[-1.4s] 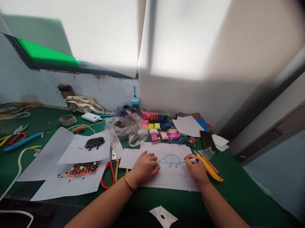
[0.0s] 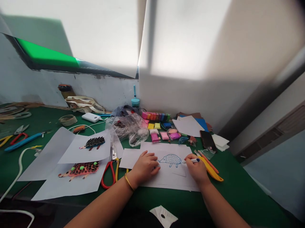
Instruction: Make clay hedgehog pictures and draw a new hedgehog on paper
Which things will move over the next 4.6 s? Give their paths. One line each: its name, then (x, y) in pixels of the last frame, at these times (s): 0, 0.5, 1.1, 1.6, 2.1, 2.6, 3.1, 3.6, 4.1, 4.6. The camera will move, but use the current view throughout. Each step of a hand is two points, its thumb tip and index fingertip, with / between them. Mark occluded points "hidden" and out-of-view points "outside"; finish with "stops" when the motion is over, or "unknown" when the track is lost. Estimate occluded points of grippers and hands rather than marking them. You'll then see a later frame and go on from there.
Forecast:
white marker with blue end: (192, 161) (192, 154) (181, 161) (175, 165) (173, 165) (173, 165) (168, 164) (171, 155) (177, 150) (177, 148)
left hand: (158, 168)/(158, 169) (157, 167)/(157, 168) (160, 165)/(159, 162) (161, 168)/(161, 165) (163, 168)/(160, 167) (163, 167)/(160, 167) (160, 165)/(161, 164) (160, 165)/(161, 154) (158, 167)/(160, 156) (158, 168)/(156, 149)
right hand: (188, 159)/(186, 161) (189, 153)/(187, 151) (181, 158)/(178, 157) (174, 165)/(172, 164) (173, 165)/(170, 164) (173, 163)/(169, 165) (172, 166)/(167, 163) (176, 157)/(171, 155) (183, 152)/(180, 148) (178, 146)/(176, 145)

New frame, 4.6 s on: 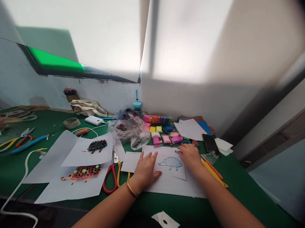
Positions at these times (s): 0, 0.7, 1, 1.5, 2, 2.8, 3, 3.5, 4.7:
left hand: (160, 173)/(159, 153) (160, 173)/(160, 155) (163, 164)/(164, 155) (163, 158)/(164, 159) (158, 156)/(161, 153) (160, 157)/(158, 160) (157, 155)/(159, 153) stops
right hand: (181, 150)/(179, 148) (173, 143)/(173, 144) (173, 158)/(170, 157) (174, 161)/(171, 156) (181, 155)/(180, 152) (185, 153)/(184, 155) (188, 151)/(185, 151) (190, 151)/(186, 151) (189, 151)/(186, 149)

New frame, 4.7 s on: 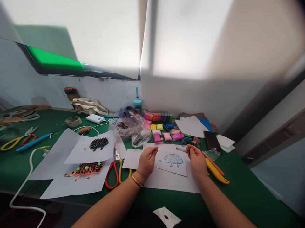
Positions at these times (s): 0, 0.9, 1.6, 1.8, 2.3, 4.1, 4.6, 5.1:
left hand: (156, 151)/(158, 148) (157, 152)/(159, 148) (159, 154)/(159, 152) (158, 152)/(159, 151) (155, 154)/(158, 153) (173, 180)/(173, 176) unknown
right hand: (190, 148)/(187, 146) (181, 151)/(181, 148) (179, 152)/(180, 147) (179, 152)/(179, 149) (180, 152)/(180, 154) (185, 150)/(184, 150) (181, 149)/(181, 151) (180, 147)/(179, 146)

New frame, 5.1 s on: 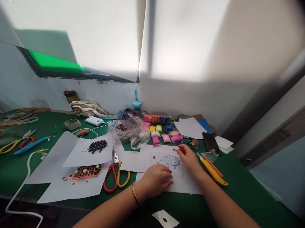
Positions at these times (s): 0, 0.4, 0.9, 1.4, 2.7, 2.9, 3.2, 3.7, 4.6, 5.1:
small blank white paper: (135, 161) (135, 161) (130, 157) (131, 158) (131, 158) (131, 158) (131, 158) (132, 156) (135, 157) (135, 157)
right hand: (178, 149)/(178, 148) (180, 150)/(179, 150) (180, 151)/(180, 151) (181, 151)/(180, 151) (181, 151)/(180, 151) (181, 151)/(180, 151) (181, 151)/(180, 151) (178, 154)/(177, 152) (166, 178)/(163, 177) (165, 180)/(162, 177)

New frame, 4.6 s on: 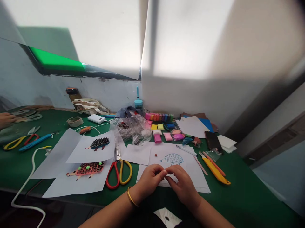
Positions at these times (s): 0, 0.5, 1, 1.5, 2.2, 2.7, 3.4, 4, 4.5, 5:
right hand: (168, 176)/(165, 174) (167, 177)/(164, 175) (168, 176)/(165, 175) (168, 176)/(166, 176) (168, 175)/(165, 170) (167, 176)/(165, 175) (185, 170)/(181, 167) (167, 170)/(167, 173) (168, 172)/(166, 173) (167, 173)/(166, 173)

